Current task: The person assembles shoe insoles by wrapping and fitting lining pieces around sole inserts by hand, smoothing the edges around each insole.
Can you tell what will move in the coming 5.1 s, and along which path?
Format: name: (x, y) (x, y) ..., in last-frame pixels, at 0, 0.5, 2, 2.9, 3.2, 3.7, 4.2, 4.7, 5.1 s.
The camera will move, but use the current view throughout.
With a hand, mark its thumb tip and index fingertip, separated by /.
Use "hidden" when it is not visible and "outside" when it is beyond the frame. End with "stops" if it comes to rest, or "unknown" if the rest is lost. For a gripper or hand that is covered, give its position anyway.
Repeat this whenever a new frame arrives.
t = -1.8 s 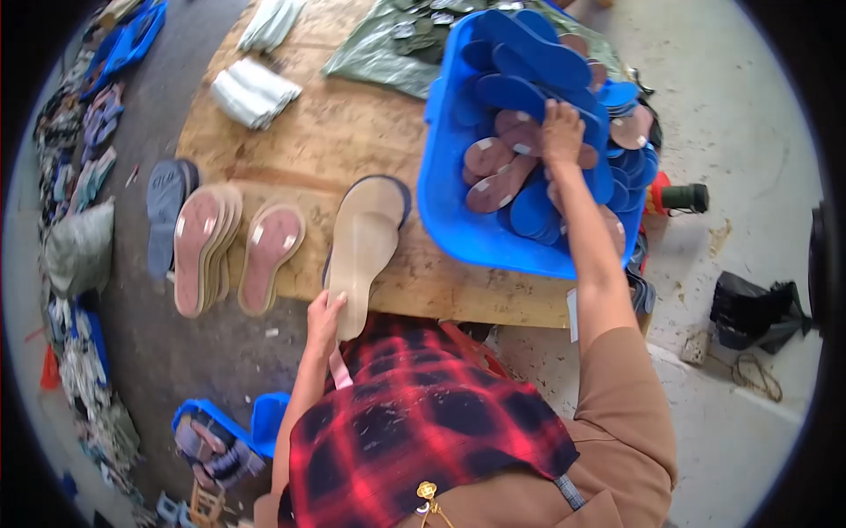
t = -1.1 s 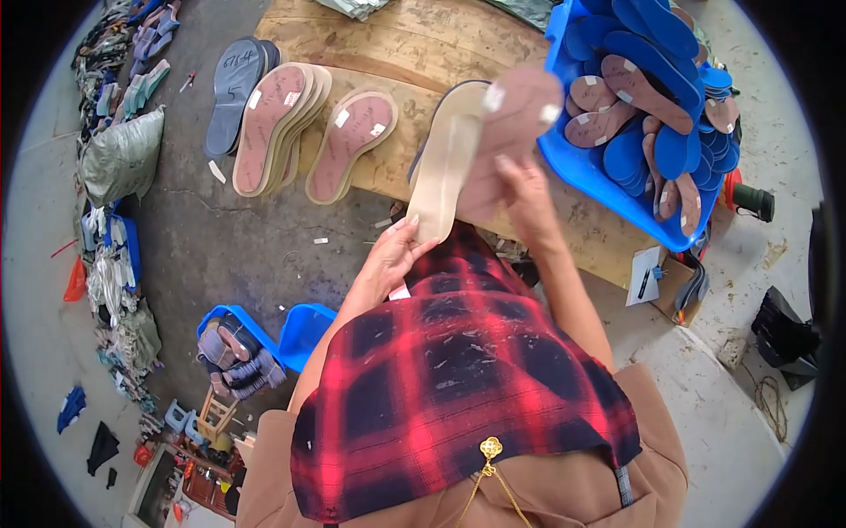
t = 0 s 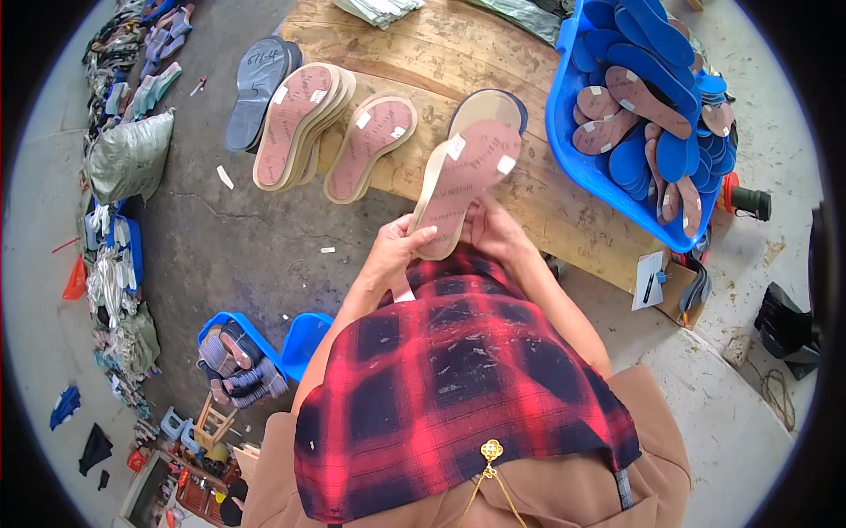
pink and blue insole insert: (463, 182) (446, 204) hidden (400, 141) (394, 143) (369, 156) (349, 149) (344, 161) (341, 158)
beige insole lining piece: (436, 187) (436, 196) (424, 208) (400, 258) (412, 241) (385, 254) (376, 235) (362, 243) (366, 245)
left hand: (434, 228)/(436, 220) (415, 246)/(420, 231) (413, 189)/(453, 196) (409, 212)/(403, 183) (403, 216)/(402, 187) (383, 220)/(382, 193) (369, 213)/(360, 192) (366, 220)/(358, 202) (364, 223)/(355, 199)
right hand: (473, 188)/(449, 195) (503, 166)/(466, 161) (461, 128)/(455, 123) (415, 334)/(411, 313) (459, 195)/(451, 182) (405, 242)/(397, 229) (394, 236)/(387, 225) (385, 239)/(383, 231) (385, 216)/(378, 208)

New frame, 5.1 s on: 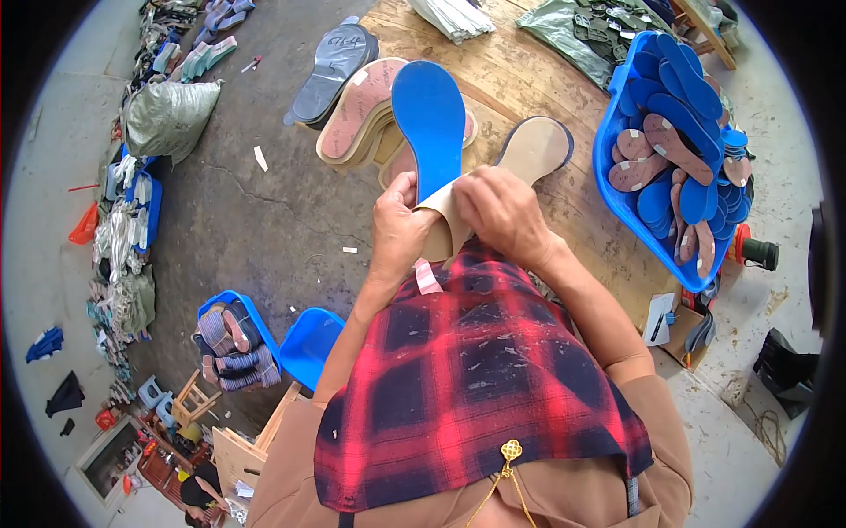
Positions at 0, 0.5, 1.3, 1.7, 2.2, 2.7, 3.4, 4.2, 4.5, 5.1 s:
pink and blue insole insert: (434, 136) (525, 153) (572, 237) (595, 232) stops
beige insole lining piece: (443, 218) (505, 232) (626, 316) (640, 313) (632, 300) (625, 297) (636, 324) (626, 317) (629, 309) (635, 321)
left hand: (442, 199)/(437, 176) (506, 210)/(494, 154) (573, 283)/(570, 252) (627, 296)/(626, 298) (626, 312)/(623, 306) (627, 313)/(619, 312) (633, 329)/(630, 320) (621, 330)/(615, 324) (623, 329)/(615, 322) (633, 320)/(634, 309)
right hand: (469, 193)/(467, 183) (538, 218)/(537, 214) (647, 308)/(641, 308) (663, 312)/(656, 296) (645, 316)/(650, 309) (636, 314)/(641, 312) (642, 330)/(642, 323) (641, 335)/(643, 332) (634, 332)/(637, 334) (648, 332)/(638, 319)

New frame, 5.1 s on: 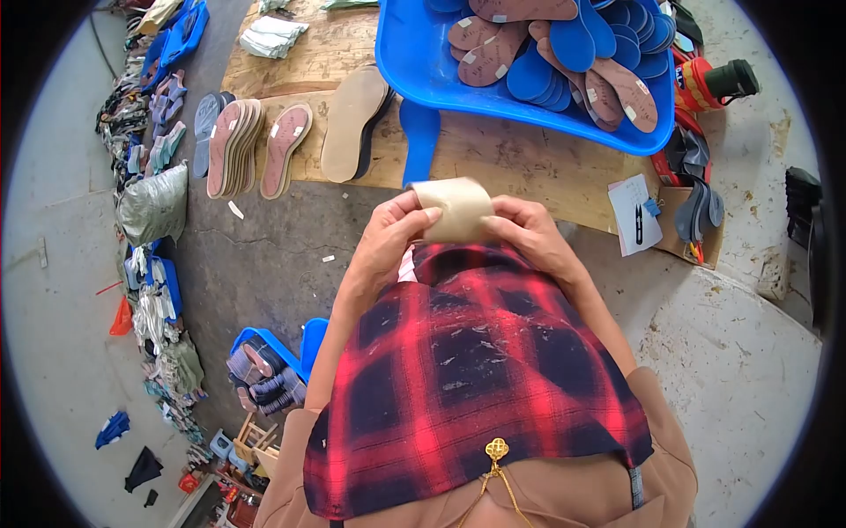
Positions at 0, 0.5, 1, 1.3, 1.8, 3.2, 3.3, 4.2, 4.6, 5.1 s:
beige insole lining piece: (455, 210) (444, 208) (457, 212) (441, 188) (427, 192) (460, 221) stops
left hand: (436, 209)/(450, 195) (436, 208)/(443, 200) (429, 210)/(439, 204) (432, 208)/(441, 204) (430, 216)/(437, 215) (441, 237)/(453, 232) (445, 233)/(457, 227) (449, 235)/(458, 226) (449, 224)/(454, 221) (439, 234)/(448, 227)
right hand: (489, 217)/(476, 207) (478, 211)/(475, 224) (488, 198)/(482, 205) (471, 200)/(472, 179) (459, 208)/(456, 198) (530, 212)/(527, 205) (520, 207)/(506, 205) (488, 213)/(479, 222) (488, 214)/(483, 225) (488, 215)/(484, 229)

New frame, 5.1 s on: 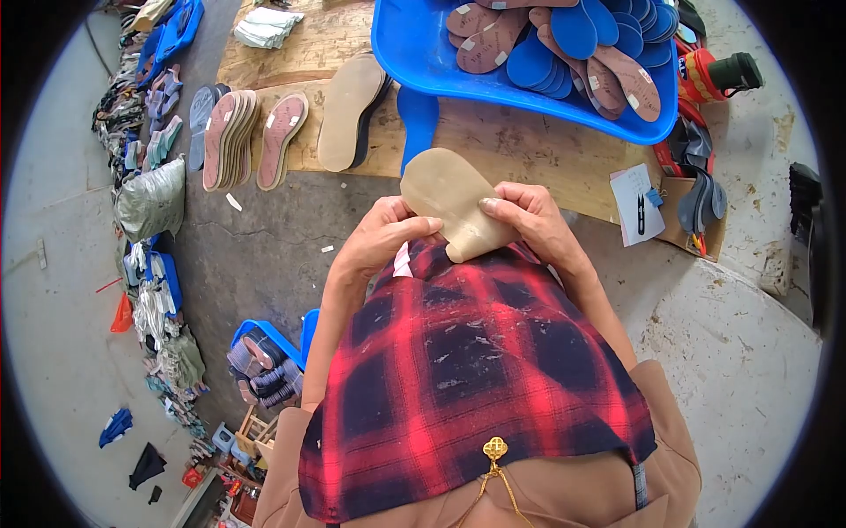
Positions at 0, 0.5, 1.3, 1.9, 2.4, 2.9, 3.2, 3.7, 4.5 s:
beige insole lining piece: (457, 205) (462, 215) (481, 339) (516, 353) (527, 351) (527, 351) (527, 351) (527, 351) hidden
beige insole lining piece: hidden hidden (532, 320) (532, 320) (531, 314) (512, 310) (512, 335) (413, 339) (298, 186)
beige insole lining piece: hidden hidden hidden hidden hidden (490, 285) (488, 312) (399, 298) (343, 176)
left hand: (437, 223)/(447, 215) (457, 199)/(458, 203) (469, 327)/(470, 325) (483, 355)/(479, 355) (520, 321)/(517, 309) (507, 304)/(509, 295) (512, 317)/(514, 314) (399, 311)/(403, 313) (307, 189)/(319, 192)
right hand: (488, 203)/(484, 217) (502, 265)/(495, 255) (505, 376)/(506, 374) (545, 373)/(552, 370) (523, 340)/(530, 337) (520, 340)/(528, 337) (504, 351)/(503, 348) (431, 338)/(438, 322) (303, 209)/(311, 196)

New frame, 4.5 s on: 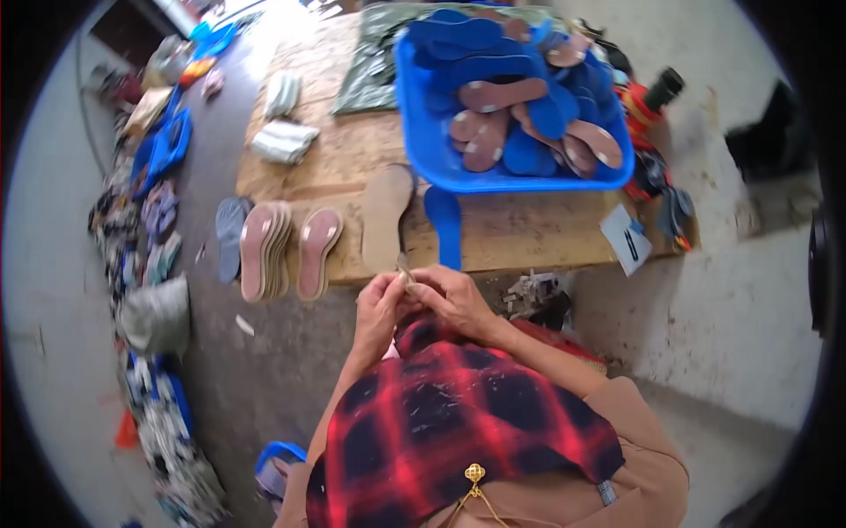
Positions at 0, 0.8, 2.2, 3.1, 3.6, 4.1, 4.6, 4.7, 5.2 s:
beige insole lining piece: (402, 269) (324, 319) (380, 270) (362, 280) (349, 248) (379, 247) stops
beige insole lining piece: (406, 271) (488, 250) (377, 197) stops
left hand: (400, 276)/(409, 279) (280, 350)/(285, 328) (374, 268)/(395, 262) (353, 269)/(366, 262) (343, 239)/(355, 233) (375, 264)/(382, 266) (373, 285)/(381, 285) (376, 287)/(384, 288) (379, 292)/(383, 290)
right hand: (415, 286)/(412, 278) (525, 211)/(523, 207) (401, 306)/(397, 299) (452, 285)/(452, 285) (471, 295)/(476, 292) (442, 232)/(457, 215) (437, 208)/(441, 205) (437, 206)/(441, 205) (453, 247)/(462, 228)

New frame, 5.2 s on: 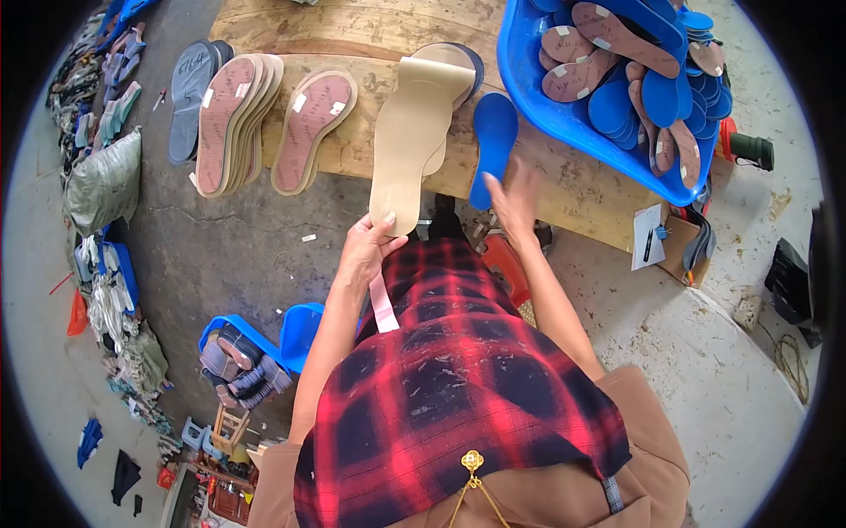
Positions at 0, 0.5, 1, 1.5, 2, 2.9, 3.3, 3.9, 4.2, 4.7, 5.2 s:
pink and blue insole insert: (492, 148) (492, 148) (492, 148) (492, 148) (492, 148) (408, 181) (400, 184) (397, 152) (366, 111) (355, 217) (319, 253)
beige insole lining piece: (404, 158) (400, 161) (403, 162) (401, 161) (409, 158) (391, 191) (387, 195) (410, 171) (390, 178) (334, 207) (301, 231)
left hand: (390, 215)/(394, 210) (386, 215)/(390, 210) (386, 217)/(389, 211) (384, 219)/(388, 213) (387, 221)/(390, 215) (376, 232)/(391, 223) (373, 237)/(389, 226) (378, 212)/(382, 197) (345, 186)/(355, 161) (329, 293)/(332, 265) (309, 289)/(315, 260)
right hand: (497, 180)/(515, 162) (440, 127)/(445, 125) (461, 120)/(465, 118) (449, 133)/(460, 138) (452, 126)/(453, 124) (419, 192)/(417, 179) (409, 194)/(409, 183) (452, 179)/(444, 175) (446, 163)/(436, 162) (402, 159)/(360, 167) (381, 164)/(325, 170)

